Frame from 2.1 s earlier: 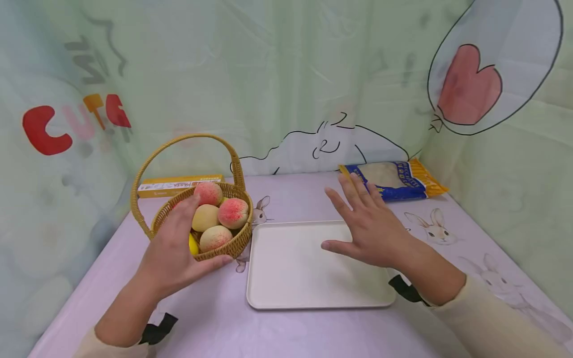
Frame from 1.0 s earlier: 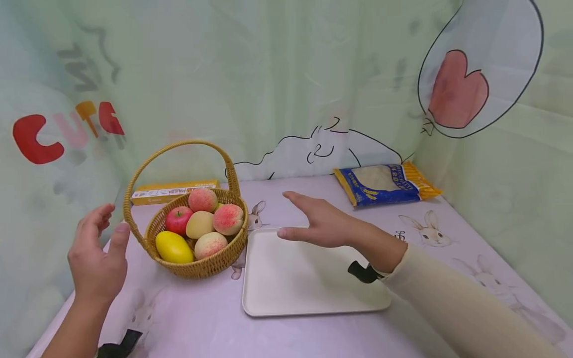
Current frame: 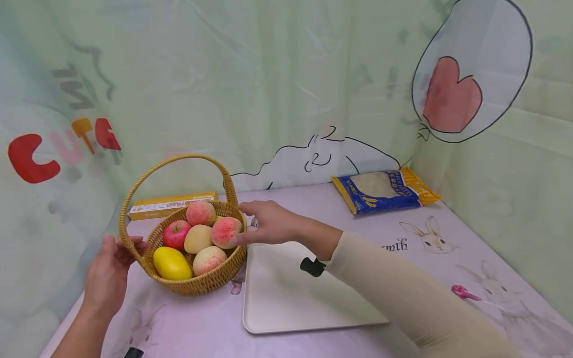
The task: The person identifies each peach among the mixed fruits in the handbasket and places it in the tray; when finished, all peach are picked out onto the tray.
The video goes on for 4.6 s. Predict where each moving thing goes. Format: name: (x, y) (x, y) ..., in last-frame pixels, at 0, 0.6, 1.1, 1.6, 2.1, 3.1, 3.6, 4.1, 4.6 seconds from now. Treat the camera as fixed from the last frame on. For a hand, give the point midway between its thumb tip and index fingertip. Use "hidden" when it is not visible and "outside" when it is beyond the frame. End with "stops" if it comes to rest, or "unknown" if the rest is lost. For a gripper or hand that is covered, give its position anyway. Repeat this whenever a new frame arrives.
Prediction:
red and cream peach: (226, 233) (226, 233) (225, 231) (224, 232) (225, 226) (254, 225) (264, 232) (263, 248) (262, 249)
right hand: (246, 225) (241, 222) (239, 227) (237, 233) (239, 226) (268, 224) (278, 231) (276, 246) (274, 247)

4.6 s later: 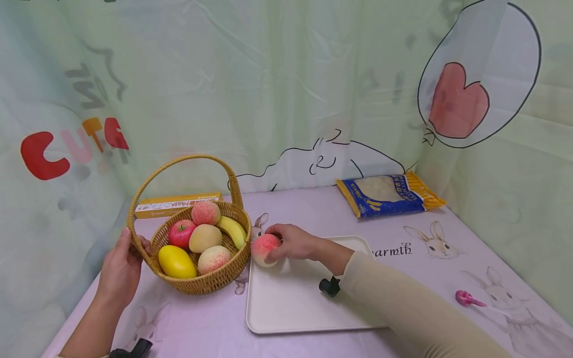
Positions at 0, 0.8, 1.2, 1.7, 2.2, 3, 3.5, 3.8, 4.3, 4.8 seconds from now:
right hand: (278, 248) (281, 237) (275, 227) (258, 219) (235, 211) (218, 200) (214, 202) (214, 206) (215, 215) (214, 216)

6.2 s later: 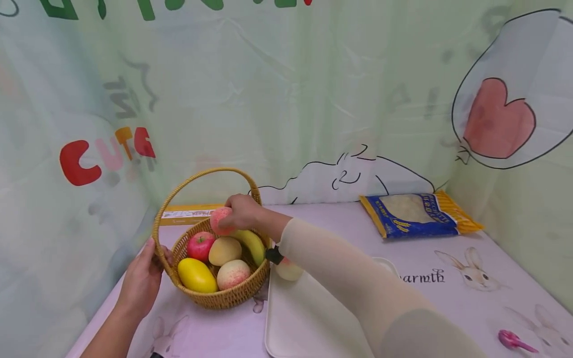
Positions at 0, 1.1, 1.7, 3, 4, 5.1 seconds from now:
pink peach: (224, 222) (241, 219) (263, 221) (310, 240) (323, 263) (322, 268)
right hand: (236, 220) (252, 217) (274, 219) (323, 237) (336, 259) (334, 251)

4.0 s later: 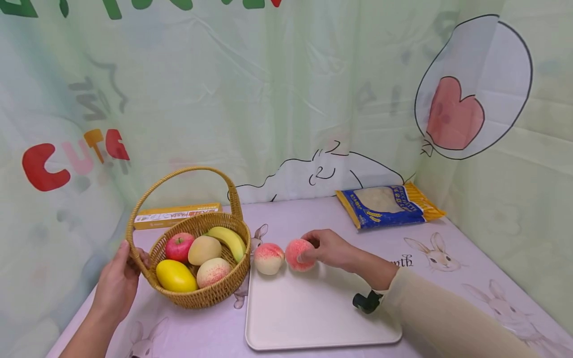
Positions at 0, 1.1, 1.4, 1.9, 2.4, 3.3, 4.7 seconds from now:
right hand: (314, 251) (311, 243) (300, 235) (269, 229) (240, 227) (222, 235) (216, 251)

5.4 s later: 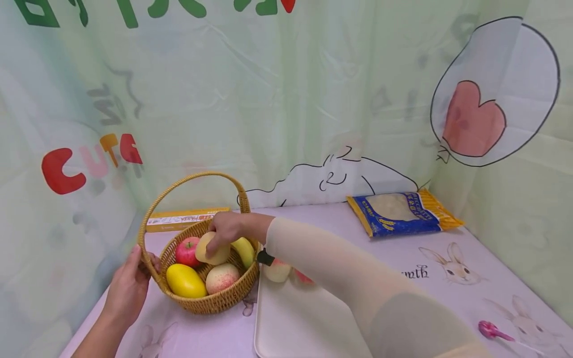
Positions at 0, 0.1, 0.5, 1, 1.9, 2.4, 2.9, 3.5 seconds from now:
pale yellow peach: (212, 249) (212, 248) (217, 242) (229, 235) (257, 236) (269, 256) (276, 289) (278, 303)
right hand: (227, 249) (227, 249) (228, 243) (241, 234) (269, 233) (282, 252) (288, 285) (290, 299)

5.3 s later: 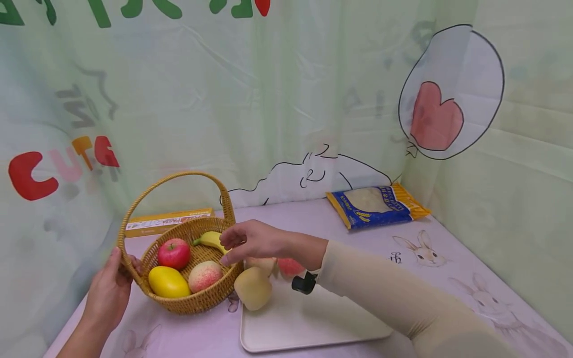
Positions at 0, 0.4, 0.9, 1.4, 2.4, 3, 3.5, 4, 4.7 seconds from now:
cream peach with pink speckles: (206, 277) (206, 277) (206, 277) (204, 278) (208, 264) (217, 252) (226, 244) (242, 244) (275, 260)
right hand: (235, 251) (228, 255) (216, 265) (218, 275) (223, 261) (233, 250) (242, 242) (258, 241) (291, 258)

